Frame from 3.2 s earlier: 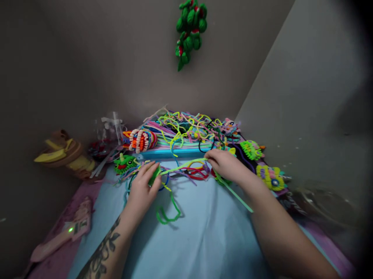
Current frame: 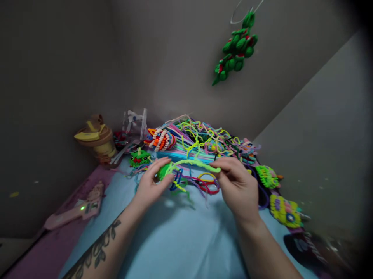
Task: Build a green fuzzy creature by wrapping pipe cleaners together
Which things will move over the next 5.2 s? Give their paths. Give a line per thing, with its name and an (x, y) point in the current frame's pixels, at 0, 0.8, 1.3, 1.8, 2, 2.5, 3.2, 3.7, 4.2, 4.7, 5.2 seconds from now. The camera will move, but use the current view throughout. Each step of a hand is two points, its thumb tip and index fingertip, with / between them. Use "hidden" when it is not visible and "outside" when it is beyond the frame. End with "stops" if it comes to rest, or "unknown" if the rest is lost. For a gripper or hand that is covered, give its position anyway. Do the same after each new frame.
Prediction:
green pipe cleaner creature with lime strand: (166, 171) (179, 182) (180, 179) (185, 182) (185, 182) (184, 182) (178, 183) (170, 175) (169, 173) (176, 176) (180, 180)
left hand: (173, 173)/(171, 161) (184, 191)/(187, 171) (182, 190)/(188, 172) (181, 192)/(195, 178) (182, 192)/(196, 179) (183, 190)/(191, 175) (181, 186)/(183, 171) (174, 179)/(173, 165) (174, 176)/(170, 163) (181, 182)/(178, 167) (184, 187)/(185, 172)
right hand: (217, 167)/(211, 166) (213, 159)/(211, 163) (207, 163)/(206, 167) (202, 170)/(204, 170) (201, 171)/(205, 170) (192, 181)/(198, 183) (189, 183)/(183, 183) (182, 196)/(171, 192) (181, 226)/(170, 241) (194, 175)/(191, 174) (194, 177)/(193, 181)

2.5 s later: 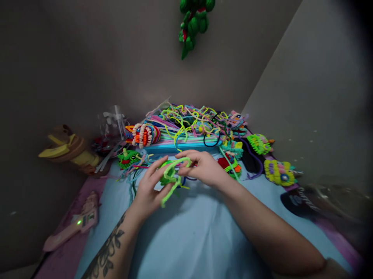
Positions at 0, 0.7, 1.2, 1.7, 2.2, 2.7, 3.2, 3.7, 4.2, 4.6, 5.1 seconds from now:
green pipe cleaner creature with lime strand: (169, 174) (164, 177) (154, 171) (150, 170) (160, 171) (164, 173) (164, 173) (167, 174) (168, 176) (166, 176) (172, 177)
left hand: (171, 182)/(174, 166) (169, 178)/(167, 163) (161, 174)/(157, 159) (160, 171)/(153, 159) (168, 175)/(162, 161) (171, 180)/(167, 164) (171, 179)/(167, 161) unknown
right hand: (177, 172)/(183, 172) (174, 175)/(169, 176) (169, 190)/(155, 189) (166, 222)/(158, 239) (177, 165)/(174, 165) (178, 167)/(178, 172) (176, 171)/(170, 168) (176, 169)/(172, 166) (176, 174)/(176, 175) (176, 173)/(175, 170) (181, 173)/(182, 179)

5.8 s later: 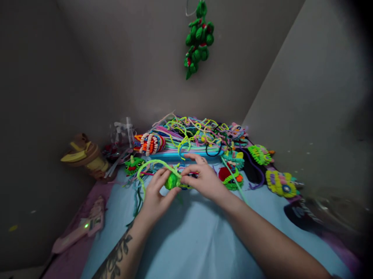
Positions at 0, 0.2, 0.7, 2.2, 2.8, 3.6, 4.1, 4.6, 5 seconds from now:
green pipe cleaner creature with lime strand: (173, 181) (174, 183) (173, 182) (178, 195) (176, 193) (177, 190) (178, 188) stops
left hand: (178, 187)/(175, 169) (179, 188)/(177, 170) (180, 188)/(175, 167) (183, 199)/(185, 182) (182, 200)/(184, 180) (181, 198)/(183, 177) (177, 194)/(185, 179) (177, 193)/(183, 179) (178, 192)/(181, 177)
right hand: (181, 179)/(180, 178) (181, 180)/(180, 181) (181, 181)/(180, 184) (201, 162)/(196, 159) (196, 158)/(198, 159) (188, 172)/(190, 164) (188, 170)/(193, 167) (187, 175)/(188, 172) (187, 171)/(188, 172)

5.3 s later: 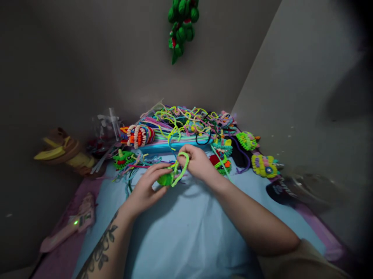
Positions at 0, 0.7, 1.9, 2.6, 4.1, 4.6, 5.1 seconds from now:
green pipe cleaner creature with lime strand: (167, 178) (168, 178) (151, 168) (134, 164) (165, 178) (166, 179) (160, 175)
left hand: (166, 185)/(173, 172) (166, 183)/(173, 172) (157, 172)/(149, 160) (143, 163)/(131, 159) (170, 185)/(164, 169) (170, 186)/(166, 170) (166, 179)/(164, 166)
right hand: (180, 159)/(180, 159) (181, 160)/(179, 160) (166, 174)/(164, 169) (191, 185)/(193, 192) (172, 171)/(166, 169) (173, 174)/(172, 180) (169, 178)/(168, 180)

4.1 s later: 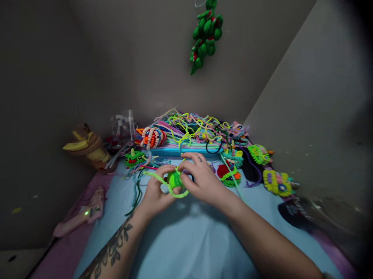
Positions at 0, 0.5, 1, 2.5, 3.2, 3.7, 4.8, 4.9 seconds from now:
green pipe cleaner creature with lime strand: (175, 181) (176, 181) (171, 177) (171, 170) (172, 172) (170, 171) (168, 173) (166, 173)
left hand: (179, 188)/(175, 172) (180, 189)/(177, 173) (176, 181)/(175, 168) (174, 176)/(169, 161) (165, 170)/(162, 157) (165, 171)/(162, 163) (173, 178)/(167, 164) (174, 178)/(167, 163)
right hand: (183, 175)/(178, 172) (183, 177)/(182, 183) (180, 180)/(179, 182) (184, 170)/(177, 170) (184, 171)/(179, 172) (176, 176)/(179, 176) (178, 180)/(174, 182) (181, 175)/(175, 177)

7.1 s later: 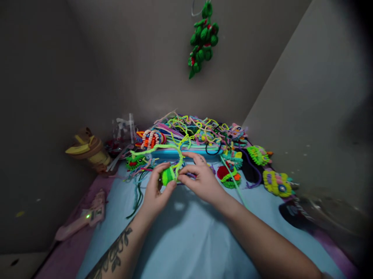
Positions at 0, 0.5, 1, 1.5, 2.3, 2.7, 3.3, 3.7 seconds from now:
green pipe cleaner creature with lime strand: (169, 177) (173, 180) (168, 176) (167, 178) (176, 187) (176, 186) (178, 186) (179, 187)
left hand: (174, 181)/(169, 166) (178, 188)/(174, 171) (173, 180)/(168, 165) (176, 180)/(169, 168) (180, 188)/(180, 178) (181, 192)/(182, 175) (181, 194)/(181, 175) (182, 197)/(183, 176)
right hand: (180, 176)/(178, 178) (180, 178)/(178, 180) (182, 170)/(182, 166) (177, 179)/(182, 185) (186, 184)/(178, 183) (184, 182)/(185, 186) (185, 179)/(186, 183) (186, 181)/(186, 183)

